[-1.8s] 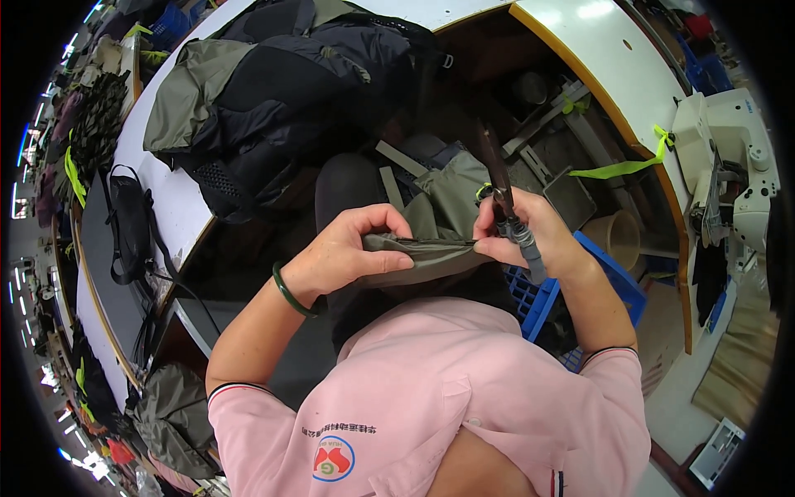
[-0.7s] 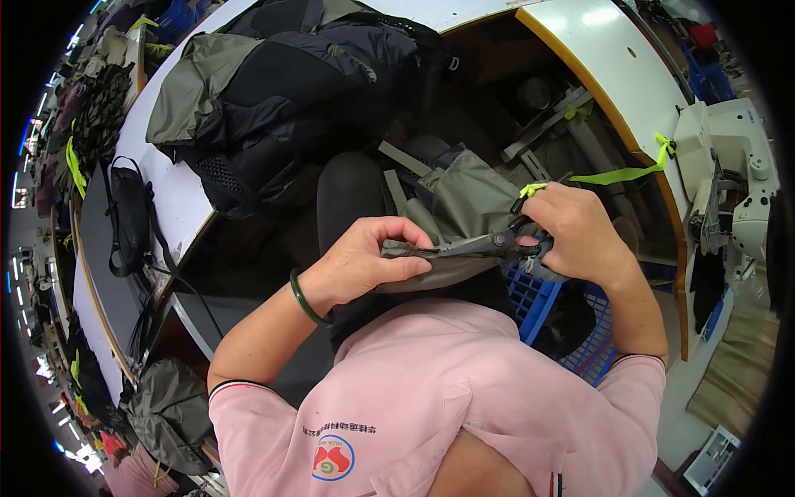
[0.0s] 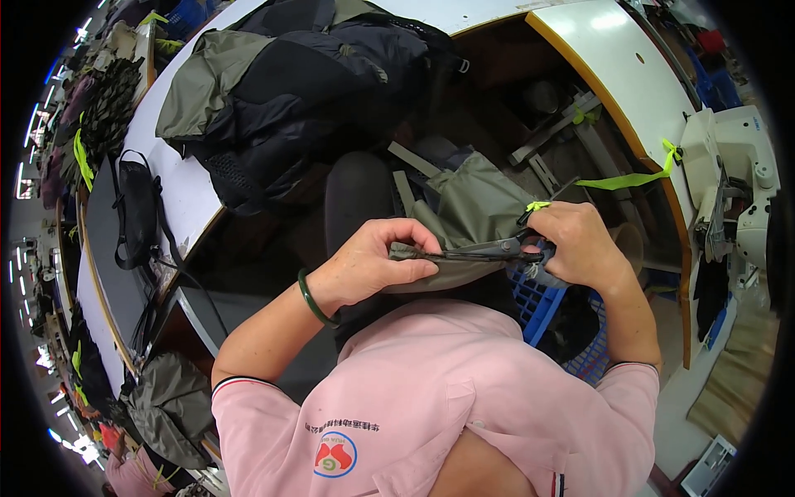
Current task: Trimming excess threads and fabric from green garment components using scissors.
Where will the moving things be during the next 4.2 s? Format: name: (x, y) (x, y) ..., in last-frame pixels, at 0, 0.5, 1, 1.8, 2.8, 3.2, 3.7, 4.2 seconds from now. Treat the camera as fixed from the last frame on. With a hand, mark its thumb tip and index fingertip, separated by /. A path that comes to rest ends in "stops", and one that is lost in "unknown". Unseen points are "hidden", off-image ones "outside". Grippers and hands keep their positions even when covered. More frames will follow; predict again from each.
scissors with neon-tied handle: (507, 247) (516, 228) (536, 197) (389, 198) (389, 195) (424, 206) (453, 212) (401, 279)
green and black fabric panel: (462, 214) (457, 233) (413, 265) (288, 218) (285, 194) (353, 209) (375, 214) (358, 215)
left hand: (433, 273)/(434, 260) (440, 261)/(433, 249) (370, 268)/(350, 284) (272, 245)/(250, 250) (261, 218)/(236, 233) (327, 233)/(299, 209) (340, 220)/(319, 212) (335, 219)/(335, 215)
right hand: (532, 249)/(540, 236) (503, 258)/(512, 232) (496, 191)/(514, 185) (364, 189)/(361, 188) (353, 194)/(351, 179) (392, 201)/(389, 175) (420, 214)/(423, 200) (409, 255)/(392, 246)

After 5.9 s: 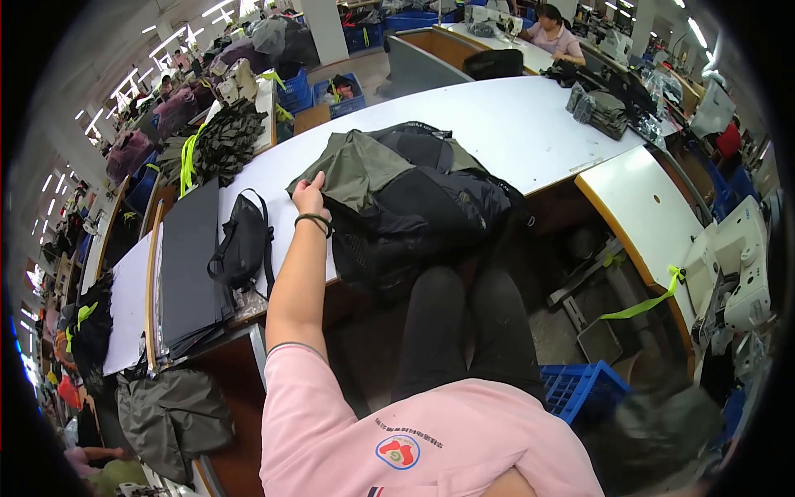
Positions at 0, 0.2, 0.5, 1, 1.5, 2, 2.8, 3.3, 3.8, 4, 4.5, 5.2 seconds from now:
scissors with neon-tied handle: hidden (725, 375) (651, 269) (546, 257) (606, 210) (538, 269) (534, 261) (521, 251) (522, 269) (528, 259) (532, 258) (534, 281)
green and black fabric panel: (397, 199) (386, 187) (412, 205) (476, 296) (491, 247) (447, 273) (446, 320) (456, 333) (464, 326) (476, 327) (470, 333) (451, 349)
left hand: (320, 172)/(316, 176) (317, 165)/(308, 166) (373, 265)/(342, 250) (461, 356)/(461, 358) (429, 344)/(412, 328) (474, 311)/(467, 302) (438, 283)/(440, 284) (463, 295)/(459, 292) (464, 306)/(453, 297) (465, 314)/(451, 296) (468, 317)/(459, 305) (454, 324)/(443, 315)

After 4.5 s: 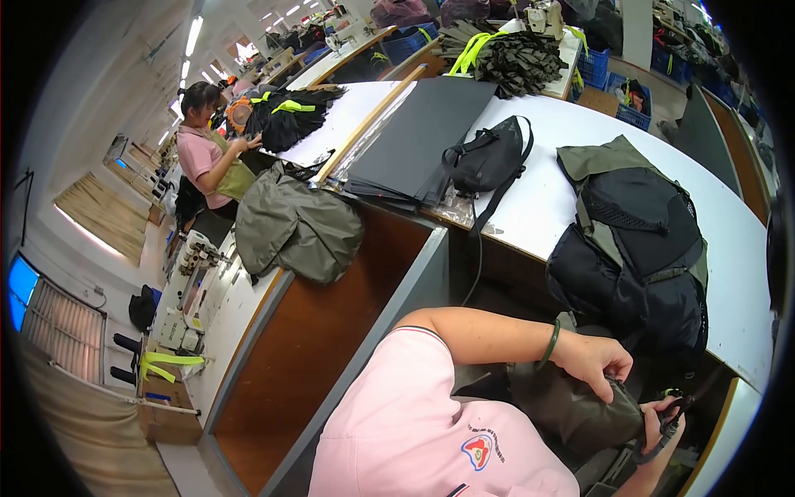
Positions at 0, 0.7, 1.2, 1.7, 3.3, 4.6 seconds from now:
scissors with neon-tied handle: (671, 416) (654, 433) (630, 436) (622, 441) (618, 474) (615, 477)
green and black fabric panel: (578, 404) (595, 404) (582, 416) (582, 418) (607, 406) (590, 420)
left hand: (607, 404)/(612, 388) (596, 397)/(598, 382) (591, 420)/(596, 405) (590, 427)/(594, 414) (575, 411)/(576, 402) (570, 392)/(578, 389)
right hand: (647, 414)/(660, 407) (633, 447)/(659, 438) (621, 459)/(652, 440) (630, 458)/(645, 443) (611, 490)/(633, 480) (610, 482)/(622, 467)

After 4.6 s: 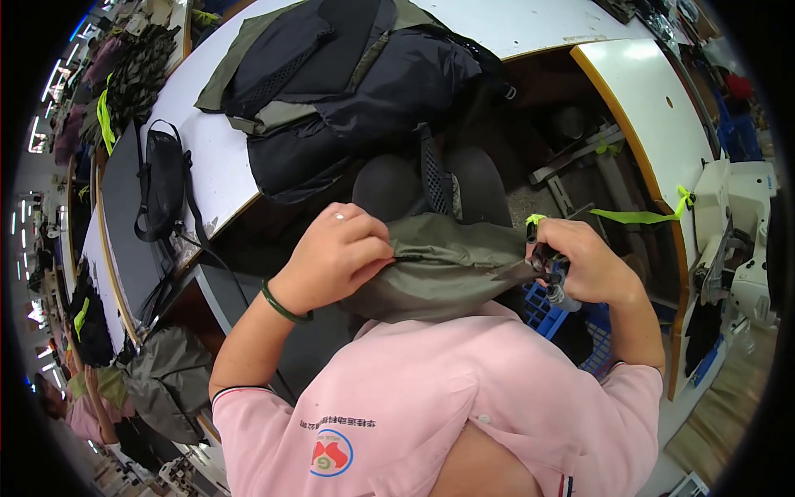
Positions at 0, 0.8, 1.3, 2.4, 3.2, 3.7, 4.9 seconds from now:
scissors with neon-tied handle: (544, 261) (502, 264) (495, 268) (504, 242) (497, 254) (485, 216) (508, 225)
left hand: (385, 267)/(386, 258) (388, 283)/(384, 294) (389, 284)/(386, 295) (402, 284)/(387, 276) (414, 281)/(399, 272) (440, 266)/(436, 249) (435, 275)/(420, 253)
right hand: (546, 268)/(536, 250) (528, 262)/(532, 244) (509, 281)/(529, 249) (513, 269)/(534, 236) (524, 262)/(534, 239) (468, 257)/(477, 234) (518, 233)/(526, 214)

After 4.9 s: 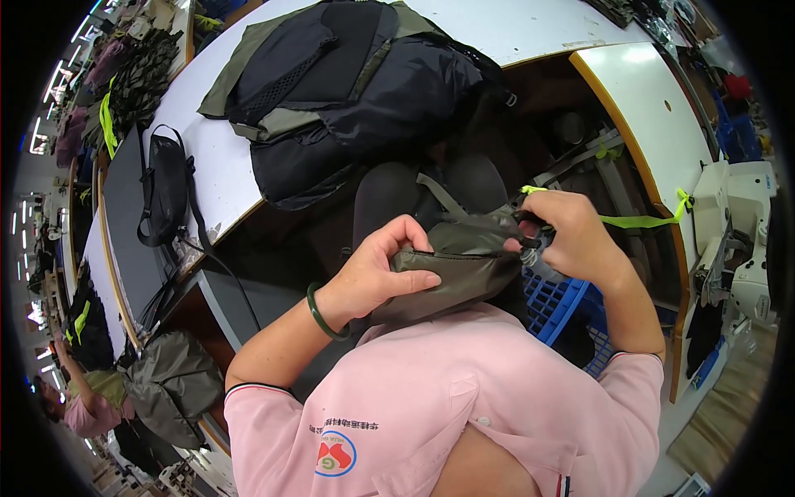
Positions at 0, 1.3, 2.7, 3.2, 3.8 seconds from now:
scissors with neon-tied handle: (512, 231) (518, 254) (515, 226) (517, 229) (510, 243)
green and black fabric panel: (447, 263) (439, 240) (442, 235) (450, 230) (437, 216)
left hand: (439, 281)/(425, 259) (409, 272)/(391, 280) (394, 290)/(381, 297) (413, 279)/(402, 274) (422, 250)/(428, 245)
right hand: (521, 239)/(530, 220) (504, 266)/(514, 245) (504, 233)/(508, 216) (503, 238)/(509, 218) (490, 250)/(501, 231)

